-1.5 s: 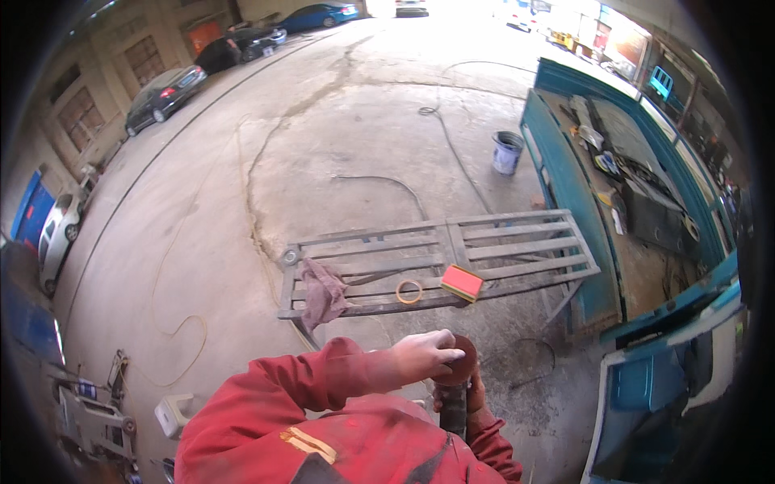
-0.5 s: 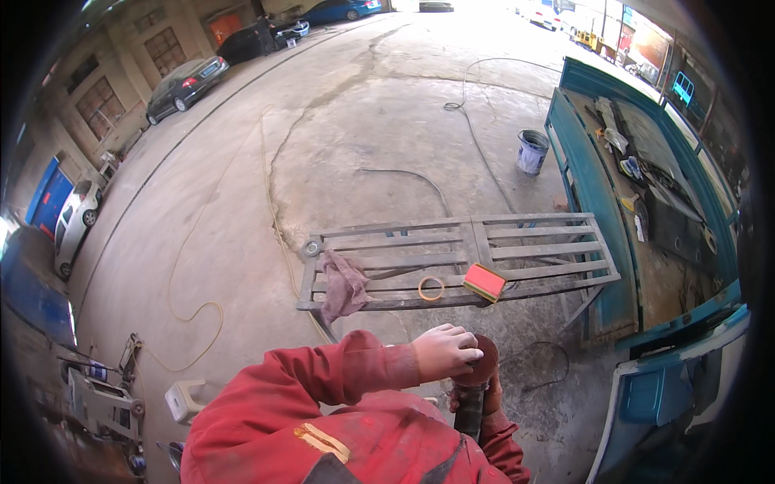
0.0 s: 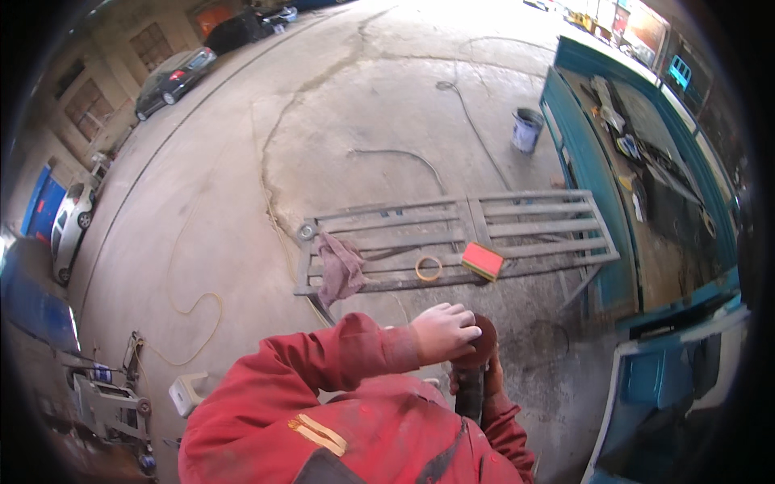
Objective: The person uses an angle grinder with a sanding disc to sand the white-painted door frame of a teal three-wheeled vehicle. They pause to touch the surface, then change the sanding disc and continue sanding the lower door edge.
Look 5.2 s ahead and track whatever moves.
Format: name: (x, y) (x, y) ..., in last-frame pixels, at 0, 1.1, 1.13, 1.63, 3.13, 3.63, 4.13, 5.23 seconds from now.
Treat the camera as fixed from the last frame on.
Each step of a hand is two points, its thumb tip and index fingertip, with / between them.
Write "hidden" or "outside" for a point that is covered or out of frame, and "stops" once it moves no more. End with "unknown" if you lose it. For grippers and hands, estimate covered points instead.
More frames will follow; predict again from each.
angle grinder with red sanding disc: (471, 365) (461, 375) (461, 375) (459, 377) (513, 360) (554, 330) (554, 324) (515, 312)
left hand: (465, 349)/(476, 335) (455, 354)/(468, 341) (454, 353)/(467, 340) (450, 352)/(466, 340) (487, 313)/(488, 312) (494, 355)/(503, 351) (490, 331)/(501, 334) (545, 261)/(563, 250)
right hand: (501, 344)/(455, 353) (491, 350)/(444, 361) (491, 350)/(444, 362) (489, 352)/(443, 364) (524, 357)/(532, 333) (562, 330)/(587, 312) (559, 322)/(585, 321) (520, 317)/(553, 314)

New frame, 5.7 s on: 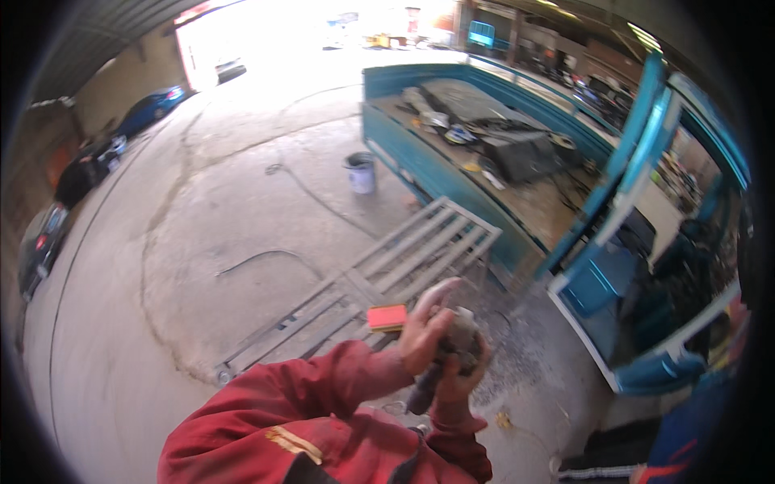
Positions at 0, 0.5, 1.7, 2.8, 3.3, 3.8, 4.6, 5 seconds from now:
angle grinder with red sanding disc: (446, 353) (458, 351) (584, 348) (576, 474) (577, 437) (564, 382) (527, 343) (529, 344)
left hand: (448, 314)/(454, 284) (459, 318)/(464, 287) (530, 381)/(530, 359) (526, 371)/(514, 367) (501, 387)/(495, 385) (463, 365)/(458, 361) (512, 365)/(508, 357) (517, 362)/(514, 366)
right hand: (454, 359)/(474, 330) (461, 354)/(479, 328) (550, 356)/(549, 356) outside (552, 460)/(557, 462) (559, 401)/(552, 405) (515, 355)/(516, 358) (530, 357)/(528, 353)

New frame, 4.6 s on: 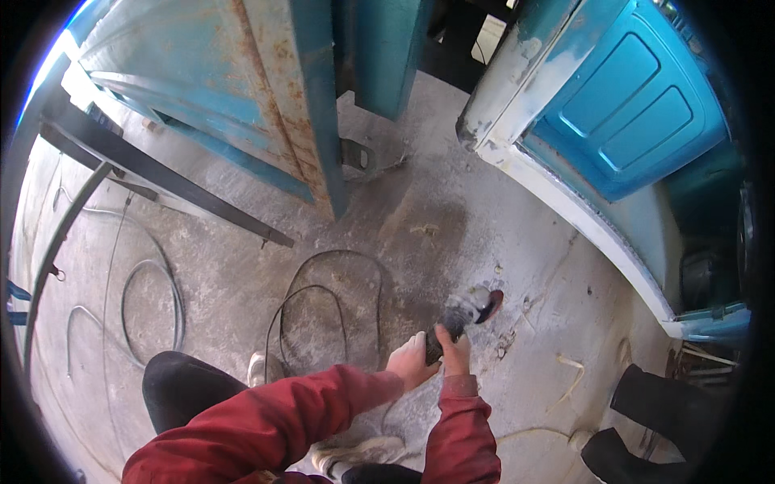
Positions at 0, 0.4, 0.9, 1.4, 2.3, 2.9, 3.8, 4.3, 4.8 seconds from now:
angle grinder with red sanding disc: (458, 321) (466, 335) (467, 307) (474, 324) stops
yellow extension socket: hidden hidden hidden hidden (464, 444) (463, 443) (501, 440) (468, 434) (479, 420)
black power cord with plug: hidden hidden hidden hidden (376, 373) (400, 331) (447, 411) (459, 417) (458, 408)
left hand: (440, 365)/(424, 344) (448, 364)/(448, 359) (431, 334)/(441, 313) (428, 367)/(437, 348) (363, 360)/(366, 358) (388, 338)/(385, 329) (436, 411)/(429, 408) (445, 417)/(444, 407) (441, 409)/(438, 402)
right hand: (441, 329)/(445, 325) (480, 332)/(471, 316) (450, 309)/(448, 315) (456, 330)/(468, 339) (473, 443)/(483, 443) (453, 457)/(473, 435) (479, 448)/(505, 437) (441, 441)/(465, 425) (450, 422)/(476, 416)

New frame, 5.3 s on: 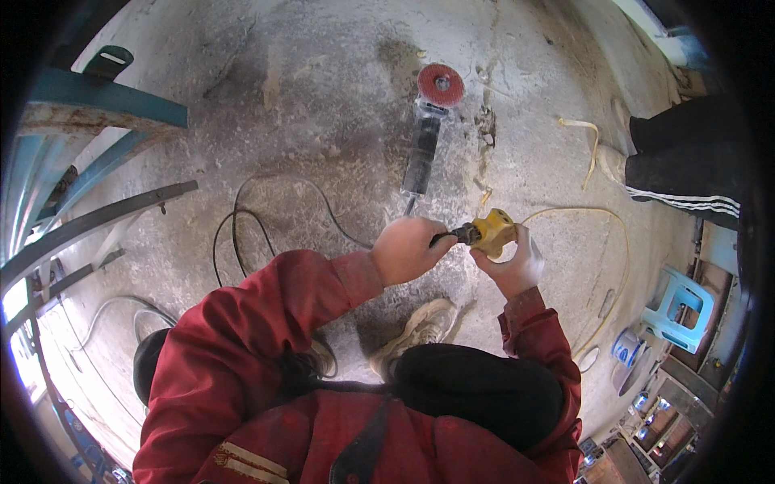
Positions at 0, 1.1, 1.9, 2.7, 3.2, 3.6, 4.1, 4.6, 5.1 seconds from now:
angle grinder with red sanding disc: (427, 129) (427, 129) (442, 139) (484, 3) outside (319, 47) (276, 54) (242, 15) (252, 21)
yellow extension socket: (494, 231) (483, 256) (392, 369) (392, 369) (392, 369) hidden hidden hidden hidden
black power cord with plug: (466, 234) (458, 260) (447, 299) hidden hidden hidden hidden hidden hidden
left hand: (454, 242)/(438, 246) (456, 243)/(440, 238) (459, 183)/(451, 183) (486, 190)/(479, 49) (424, 258)/(361, 51) (344, 259)/(403, 206) (318, 256)/(364, 198) (319, 238)/(279, 132) (260, 102)/(313, 113)
right hand: (476, 251)/(508, 226) (472, 276)/(493, 254) (492, 185)/(474, 189) (521, 6)/(467, 4) outside (299, 47)/(298, 40) (244, 63)/(247, 56) (240, 69)/(250, 57) (213, 73)/(226, 36)

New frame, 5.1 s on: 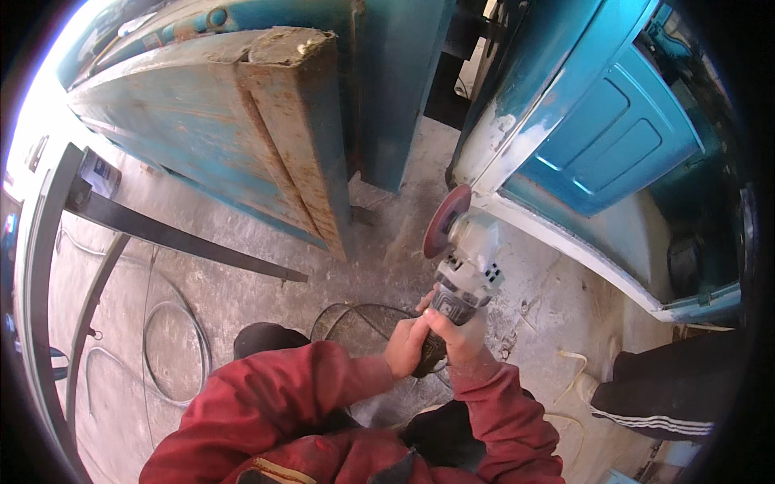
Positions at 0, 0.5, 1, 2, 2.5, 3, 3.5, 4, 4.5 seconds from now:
angle grinder with red sanding disc: (455, 290) (448, 280) (450, 278) (452, 274) stops
left hand: (425, 315)/(437, 326) (430, 304)/(432, 310) (437, 300)/(431, 311) stops
right hand: (431, 310)/(439, 283) (424, 285)/(434, 272) (434, 276)/(442, 266) stops

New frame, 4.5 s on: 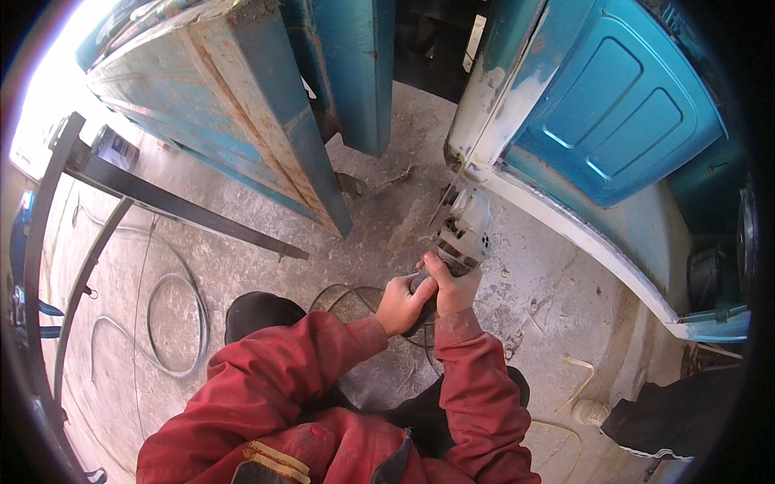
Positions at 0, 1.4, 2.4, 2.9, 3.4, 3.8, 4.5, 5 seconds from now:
angle grinder with red sanding disc: (453, 257) (454, 251) (453, 248) (456, 245) (458, 244) (460, 241) (462, 238) (464, 236)
left hand: (434, 280)/(427, 292) (436, 275)/(432, 283) (434, 271)/(433, 286) (439, 270)/(435, 281) (439, 268)/(436, 280) (441, 266)/(438, 278) stops
right hand: (430, 255)/(437, 246) (432, 249)/(439, 243) (431, 248)/(440, 236) (433, 245)/(440, 234) (433, 243)/(443, 230) (434, 241)/(444, 228) (435, 238)/(444, 225) (435, 236)/(446, 221)

